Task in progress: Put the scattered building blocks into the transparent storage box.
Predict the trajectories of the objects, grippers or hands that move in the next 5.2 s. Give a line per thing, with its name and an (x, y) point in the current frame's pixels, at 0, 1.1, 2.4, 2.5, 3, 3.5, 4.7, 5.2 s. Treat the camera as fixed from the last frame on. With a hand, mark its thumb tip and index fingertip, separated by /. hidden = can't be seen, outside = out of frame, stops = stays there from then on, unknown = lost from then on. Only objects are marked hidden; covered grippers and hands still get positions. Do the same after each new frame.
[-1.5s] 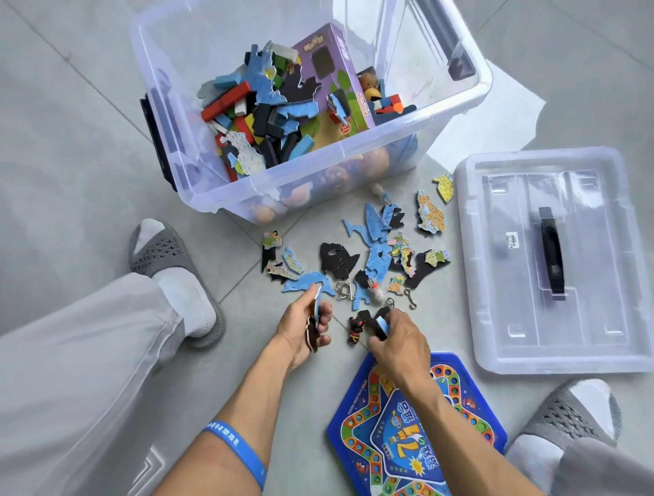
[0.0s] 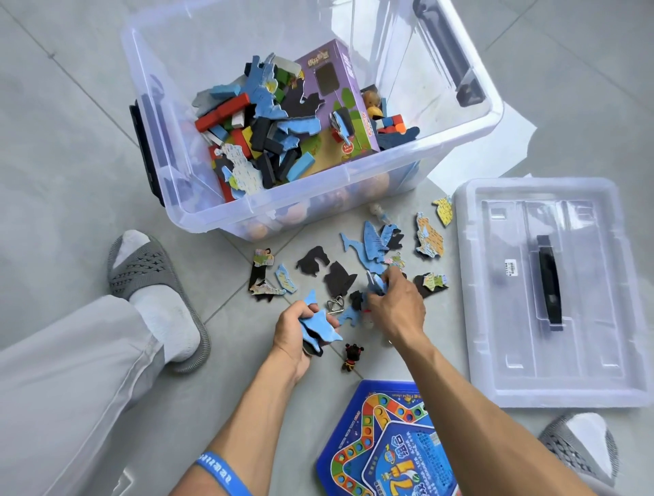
bunch of black-backed puzzle pieces: hidden hidden (386, 277) (384, 284) (353, 294) (367, 297) (343, 295) (390, 332)
small stack of map puzzle pieces: (263, 274) (263, 274) (276, 287) (265, 286) (316, 299) (301, 308) (306, 318) (307, 309)
left hand: (312, 314)/(319, 314) (268, 316)/(266, 310) (286, 294)/(287, 288) (275, 298)/(281, 289) (318, 312)/(309, 295) (295, 312)/(299, 298) (305, 282)/(304, 296) (312, 316)/(303, 307)
right hand: (374, 293)/(383, 285) (396, 295)/(381, 303) (364, 285)/(362, 279) (369, 295)/(361, 290) (348, 294)/(358, 297) (344, 300)/(344, 295) (325, 308)/(322, 303) (379, 306)/(375, 313)

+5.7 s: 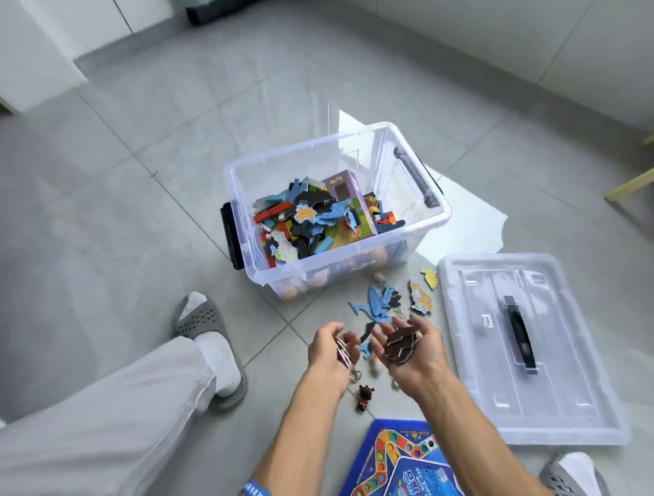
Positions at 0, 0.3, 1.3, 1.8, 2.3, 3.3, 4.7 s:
orange map puzzle piece: (420, 297) (420, 297) (420, 297) (420, 297) (420, 297) (418, 309) (328, 184)
bunch of blue puzzle pieces: (374, 304) (374, 304) (374, 304) (371, 316) (379, 327) (367, 324) (298, 228)
bunch of black-backed puzzle pieces: (401, 345) (385, 312) (332, 198) (332, 198) (332, 198) (332, 198) hidden
left hand: (349, 327)/(352, 328) (279, 221)/(306, 244) (391, 309)/(370, 284) (376, 326)/(361, 295) (383, 331)/(369, 325) (378, 324)/(375, 322) (360, 325)/(358, 316)
right hand: (404, 312)/(390, 317) (425, 227)/(387, 253) (401, 327)/(427, 319) (400, 331)/(415, 329) (394, 341)/(402, 328) (409, 317)/(422, 309) (420, 334)/(417, 338)

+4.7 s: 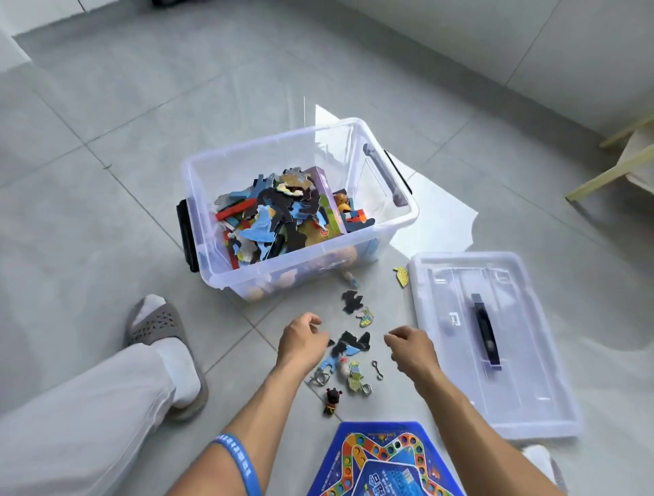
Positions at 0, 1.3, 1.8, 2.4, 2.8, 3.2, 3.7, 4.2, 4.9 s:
yellow puzzle piece: (402, 275) hidden (394, 312) (378, 381) hidden hidden hidden hidden hidden
curved blue puzzle piece: (328, 363) (328, 363) (328, 363) (328, 363) (328, 363) (338, 346) (338, 354) (328, 345) (326, 342)
left hand: (326, 328)/(325, 319) (336, 327)/(343, 317) (312, 347)/(314, 351) (350, 359)/(333, 357) (342, 356)/(333, 350) (326, 346)/(323, 338) (332, 355)/(320, 344) (331, 348)/(329, 347) (331, 345)/(328, 340)
right hand: (387, 336)/(384, 339) (396, 285)/(396, 282) (403, 316)/(396, 301) (371, 346)/(372, 355) (348, 382)/(353, 384) (361, 350)/(363, 335) (366, 350)/(368, 345) (372, 350)/(374, 354) (353, 338)/(356, 328)

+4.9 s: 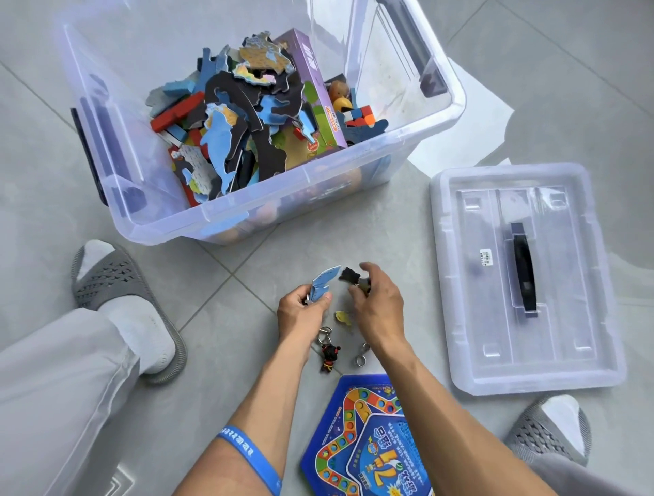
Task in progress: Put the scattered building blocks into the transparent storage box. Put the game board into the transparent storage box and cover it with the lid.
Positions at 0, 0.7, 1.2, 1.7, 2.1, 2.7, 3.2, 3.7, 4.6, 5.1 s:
blue hexagonal game board: (380, 450) (380, 450) (380, 450) (380, 450) (380, 450) (380, 450) (380, 450) (380, 450) (380, 450) (396, 474)
small black and red figurine: (329, 356) (329, 356) (329, 356) (329, 348) (325, 343) (318, 336) (317, 337) (315, 338) hidden hidden
twisted metal loop puzzle: (362, 355) (362, 355) (362, 355) (362, 355) (352, 345) (364, 343) (366, 341) (359, 331) hidden hidden
small yellow-green puzzle piece: (342, 318) (342, 318) (342, 318) (342, 318) (342, 318) (342, 318) (347, 318) (325, 330) hidden hidden
small white figurine: hidden (314, 290) (274, 157) (274, 157) (274, 157) (274, 157) (274, 157) (274, 157) hidden hidden
curved blue puzzle piece: (324, 283) (288, 250) (226, 174) (165, 98) (165, 98) (165, 98) (165, 98) (165, 98) hidden hidden
left hand: (329, 294)/(325, 289) (300, 280)/(296, 284) (158, 204)/(207, 213) (332, 360)/(316, 327) (343, 348)/(339, 328) (316, 327)/(322, 318) (353, 316)/(336, 309) (321, 333)/(311, 332) (282, 323)/(280, 311) (333, 458)/(324, 450)
right hand: (356, 286)/(360, 274) (337, 240)/(333, 249) (399, 164)/(359, 193) (388, 361)/(396, 347) (362, 348)/(362, 348) (376, 337)/(373, 327) (368, 343)/(369, 338) (365, 338)/(366, 348) (428, 349)/(408, 358) (448, 464)/(466, 448)

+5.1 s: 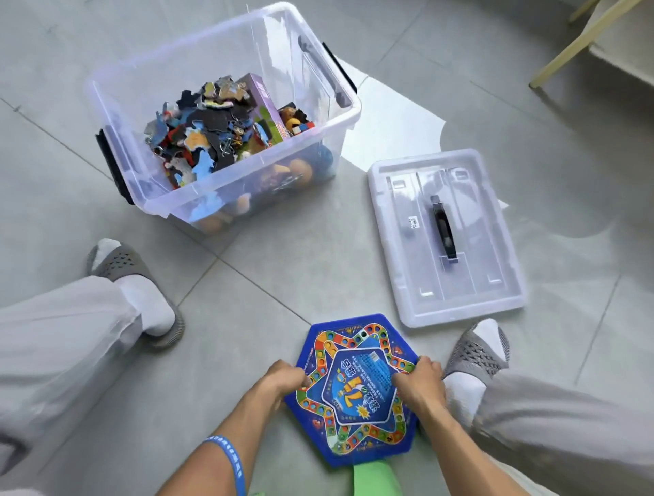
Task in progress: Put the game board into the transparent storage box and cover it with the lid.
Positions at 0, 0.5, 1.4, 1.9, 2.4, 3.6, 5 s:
transparent storage box: (227, 118) (227, 118) (227, 118) (240, 200) (256, 207) (268, 201) (268, 201)
clear lid with black handle: (446, 235) (446, 235) (446, 235) (446, 235) (446, 235) (446, 235) (478, 119)
blue hexagonal game board: (358, 389) (354, 384) (361, 229) (311, 158) (275, 188) (257, 211) (261, 194)
left hand: (307, 383)/(301, 380) (315, 370)/(299, 365) (240, 186)/(227, 171) (251, 269)/(243, 256) (260, 292)/(223, 276) (252, 256)/(246, 232) (301, 235)/(302, 230)
right hand: (398, 377)/(413, 367) (387, 356)/(411, 351) (431, 242)/(421, 239) (385, 148)/(382, 161) (336, 160)/(334, 173) (313, 177)/(329, 181) (463, 193)/(474, 186)

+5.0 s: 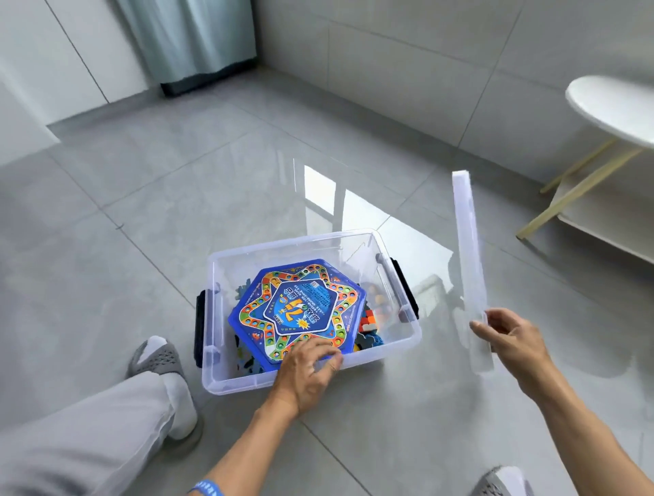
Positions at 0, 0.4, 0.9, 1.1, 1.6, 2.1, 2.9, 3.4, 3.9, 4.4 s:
transparent storage box: (307, 312) (307, 312) (307, 312) (307, 312) (307, 312) (307, 312) (310, 316) (305, 282) outside outside
clear lid with black handle: (471, 268) (294, 301) (302, 303) (305, 301) (307, 303) (308, 304) (311, 304) (305, 282) outside outside
blue hexagonal game board: (298, 309) (298, 309) (298, 309) (298, 309) (298, 309) (298, 309) (298, 311) (296, 283) outside outside
left hand: (331, 352)/(331, 347) (211, 351)/(194, 338) (237, 342)/(210, 316) (240, 334)/(214, 307) (214, 343)/(204, 302) (224, 342)/(189, 338) (217, 309)/(214, 321) (207, 275)/(208, 283) outside outside
right hand: (463, 328)/(471, 323) (385, 347)/(376, 333) (390, 349)/(388, 311) (382, 338)/(388, 304) (403, 318)/(392, 303) (396, 314)/(426, 300) (395, 283)/(407, 281) (383, 248)/(390, 257) outside outside

